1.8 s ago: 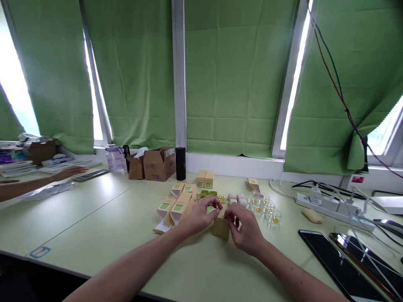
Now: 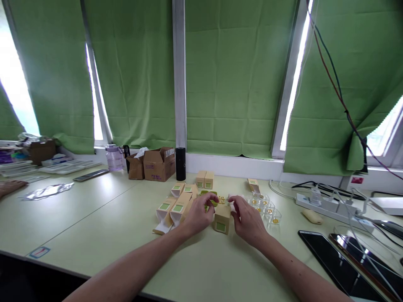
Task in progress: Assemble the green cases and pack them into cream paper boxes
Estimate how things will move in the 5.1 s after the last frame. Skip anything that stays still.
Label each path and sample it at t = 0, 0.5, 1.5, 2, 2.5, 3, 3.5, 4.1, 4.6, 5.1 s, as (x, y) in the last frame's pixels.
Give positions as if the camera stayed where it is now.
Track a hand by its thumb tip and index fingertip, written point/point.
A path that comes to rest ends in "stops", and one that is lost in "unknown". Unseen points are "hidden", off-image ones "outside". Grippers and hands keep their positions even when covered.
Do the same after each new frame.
cream paper box with green label: (222, 219) (223, 218) (223, 178) (219, 181) stops
green case shell: hidden hidden (204, 206) (204, 206) (204, 206) (204, 206) (204, 206) (204, 206) (218, 209) (224, 205)
left hand: (213, 207)/(218, 204) (221, 219)/(227, 202) (220, 181)/(227, 173) (227, 192)/(228, 183) (232, 191)/(229, 185) (232, 183)/(229, 179) (209, 183)/(213, 185) (200, 210)/(199, 214) (209, 220)/(213, 224) (214, 208)/(220, 199)
right hand: (237, 213)/(230, 204) (235, 217)/(233, 211) (236, 224)/(231, 220) (232, 227)/(228, 224) (231, 228)/(227, 224) (230, 232)/(225, 228) (224, 233)/(222, 230) (225, 231)/(221, 229) (225, 222)/(222, 206) (227, 212)/(227, 201)

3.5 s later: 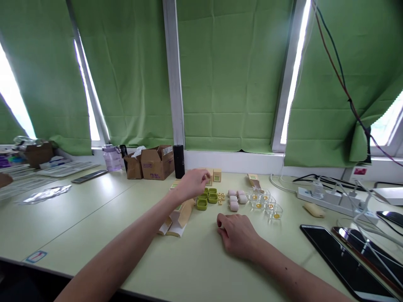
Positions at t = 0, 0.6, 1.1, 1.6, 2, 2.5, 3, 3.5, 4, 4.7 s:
green case shell: (201, 204) (202, 204) (216, 207) (222, 203) (221, 204) (220, 202) (221, 203) (219, 205) (211, 195) (212, 194)
left hand: (207, 181)/(210, 182) (198, 209)/(197, 212) (207, 219)/(211, 222) (212, 207)/(217, 197) (214, 209)/(221, 201) (217, 202)/(216, 200) (213, 202)/(217, 194) (216, 210)/(223, 198) (210, 200)/(209, 186) (210, 200)/(209, 186)
right hand: (223, 231)/(222, 229) (224, 229)/(220, 227) (224, 220)/(221, 204) (226, 210)/(225, 199) (224, 212)/(224, 198) (226, 212)/(225, 194) (222, 209)/(222, 197) (225, 204)/(224, 195) (221, 218)/(216, 207) (225, 211)/(217, 211)

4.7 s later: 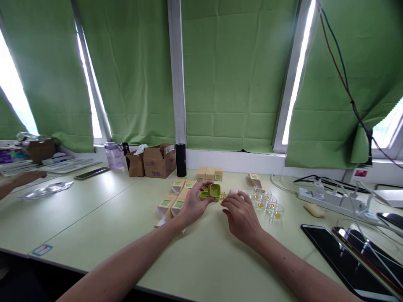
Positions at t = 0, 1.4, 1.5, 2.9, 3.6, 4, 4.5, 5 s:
green case shell: (215, 192) (220, 199) (220, 199) (222, 204) (222, 205) (222, 206) (220, 200) (226, 200)
left hand: (213, 197)/(212, 184) (217, 207)/(218, 192) (217, 207)/(218, 192) (222, 212)/(224, 197) unknown
right hand: (227, 209)/(220, 209) (231, 201)/(230, 202) (232, 201)/(230, 202) (230, 205)/(225, 204) (229, 204)/(226, 207) (229, 205)/(225, 209) (232, 209)/(224, 199) (232, 207)/(227, 194)

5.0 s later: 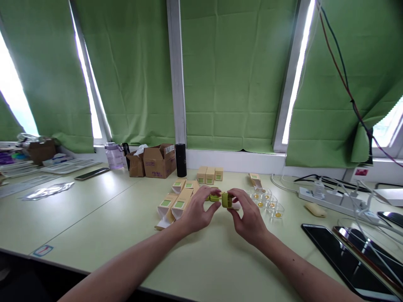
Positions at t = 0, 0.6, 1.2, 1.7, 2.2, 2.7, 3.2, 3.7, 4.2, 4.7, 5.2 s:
left hand: (219, 204)/(221, 194) (220, 202)/(220, 206) (220, 201)/(219, 206) (219, 201)/(218, 206) (219, 200)/(217, 205) (215, 197)/(214, 201) (221, 209)/(222, 193) stops
right hand: (233, 206)/(227, 194) (231, 209)/(226, 197) (230, 208)/(226, 197) (230, 208)/(227, 197) (230, 208)/(227, 197) (232, 207)/(228, 197) (231, 208)/(225, 194) (232, 207)/(223, 202) stops

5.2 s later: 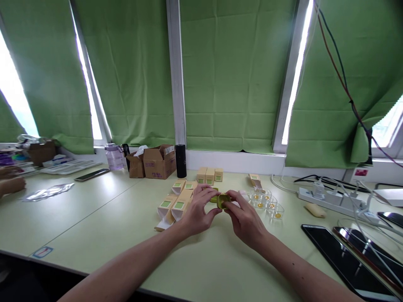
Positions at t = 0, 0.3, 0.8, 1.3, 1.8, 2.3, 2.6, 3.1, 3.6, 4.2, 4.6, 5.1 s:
green case shell: (224, 201) (225, 200) (227, 200) (221, 198) (215, 184) (216, 182) (214, 187) (217, 193) (218, 195) (219, 196) (222, 200) (223, 201)
white rounded insert: (235, 207) (235, 207) (235, 207) (235, 207) (234, 203) (234, 201) (234, 194) (233, 195) (235, 198) (232, 196) (230, 201) (230, 202)
left hand: (220, 209)/(222, 195) (221, 207)/(222, 193) (216, 207)/(225, 195) (223, 206)/(222, 191) (217, 189)/(213, 180) (221, 188)/(216, 176) (218, 195)/(215, 182) (219, 201)/(219, 187) (220, 204)/(220, 189) (219, 205)/(220, 190) (220, 208)/(224, 193) (222, 210)/(225, 195)
right hand: (229, 208)/(221, 205) (230, 206)/(227, 200) (230, 198)/(228, 204) (239, 190)/(235, 199) (241, 207)/(234, 202) (238, 204)/(235, 203) (237, 191)/(234, 196) (237, 195)/(234, 194) (233, 196)/(233, 194) (231, 198)/(230, 194) (227, 201)/(225, 201) (227, 200)/(224, 203)

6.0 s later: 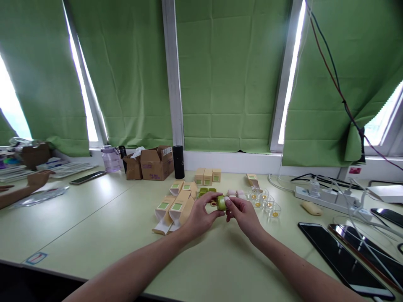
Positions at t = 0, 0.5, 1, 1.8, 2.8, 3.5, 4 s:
left hand: (223, 212)/(222, 196) (223, 210)/(225, 194) (224, 212)/(225, 195) (227, 211)/(225, 194) (223, 202)/(229, 199) stops
right hand: (225, 199)/(221, 206) (226, 201)/(222, 201) (226, 202)/(221, 203) (225, 203)/(223, 198) (227, 208)/(221, 197) (228, 208)/(217, 195) (228, 207)/(219, 194)

